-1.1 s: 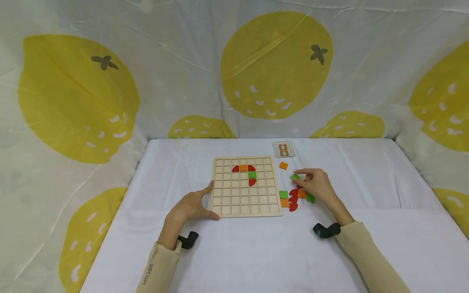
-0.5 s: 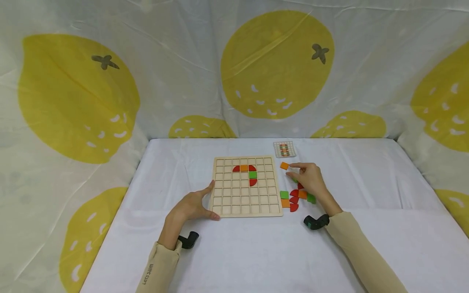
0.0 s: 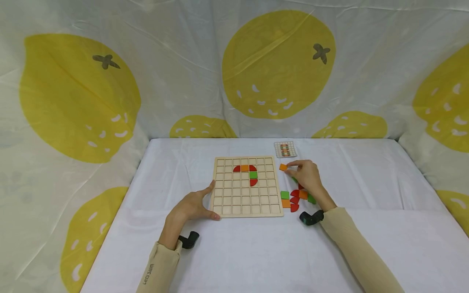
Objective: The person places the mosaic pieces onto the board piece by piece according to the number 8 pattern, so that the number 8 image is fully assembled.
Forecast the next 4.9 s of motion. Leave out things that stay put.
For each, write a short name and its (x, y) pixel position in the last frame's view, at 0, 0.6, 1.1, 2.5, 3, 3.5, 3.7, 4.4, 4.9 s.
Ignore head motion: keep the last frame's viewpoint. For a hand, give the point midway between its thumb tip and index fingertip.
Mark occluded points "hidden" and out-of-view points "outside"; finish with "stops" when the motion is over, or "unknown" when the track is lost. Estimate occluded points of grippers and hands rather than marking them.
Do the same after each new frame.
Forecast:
orange square tile: (283, 168) (283, 173) (271, 175) (246, 183) stops
right hand: (282, 169) (281, 174) (269, 176) (242, 183) (249, 182) (287, 183) (295, 183) stops

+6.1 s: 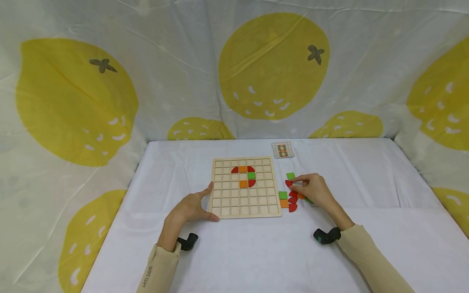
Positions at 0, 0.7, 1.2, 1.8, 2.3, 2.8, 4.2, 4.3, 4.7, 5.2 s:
red quarter-circle tile: (289, 183) (256, 182) (238, 184) stops
right hand: (286, 185) (253, 183) (233, 185) (231, 185) (231, 183) (241, 181) (288, 177) (288, 178) stops

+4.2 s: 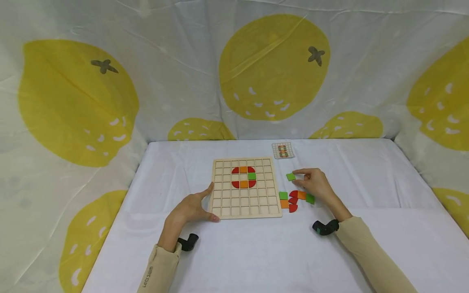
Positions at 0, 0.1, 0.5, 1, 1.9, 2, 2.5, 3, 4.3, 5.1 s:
green square tile: (291, 177) (291, 177) (289, 178) (287, 179) (247, 175) (244, 175) (237, 177) stops
right hand: (289, 178) (288, 178) (287, 179) (286, 180) (244, 176) (240, 176) (234, 177) (232, 176) (267, 178) (304, 182)

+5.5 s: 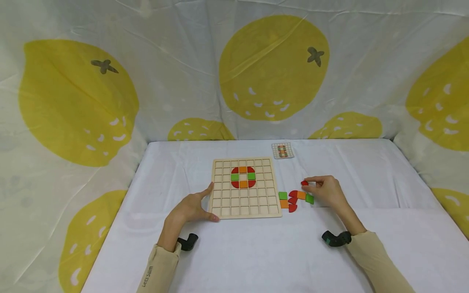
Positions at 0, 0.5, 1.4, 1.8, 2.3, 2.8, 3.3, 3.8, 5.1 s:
red quarter-circle tile: (304, 183) (306, 184) (300, 182) (268, 188) (256, 190) stops
right hand: (300, 185) (301, 185) (295, 185) (263, 191) (251, 192) (250, 192) (252, 191) (282, 189) (300, 191)

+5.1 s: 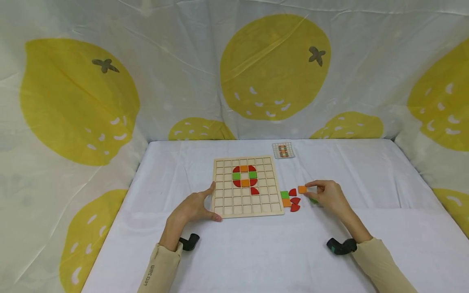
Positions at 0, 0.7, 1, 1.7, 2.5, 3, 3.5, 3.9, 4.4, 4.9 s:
orange square tile: (302, 190) (265, 190) (251, 192) (247, 191) stops
right hand: (301, 191) (263, 192) (248, 193) (244, 192) (253, 189) (286, 192) (291, 192) stops

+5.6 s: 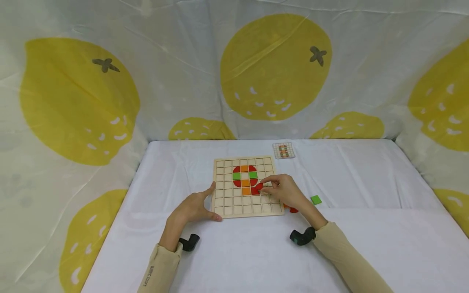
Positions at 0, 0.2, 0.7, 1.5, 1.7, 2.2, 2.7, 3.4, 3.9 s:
red quarter-circle tile: (259, 187) (249, 189) (239, 192) stops
green square tile: (316, 199) (316, 199) (316, 199) (316, 199) (316, 199) (316, 199) (316, 199) (311, 199) (293, 196)
right hand: (256, 188) (245, 190) (235, 192) (233, 193) (236, 192) (279, 192) (309, 198) (309, 200) (291, 199)

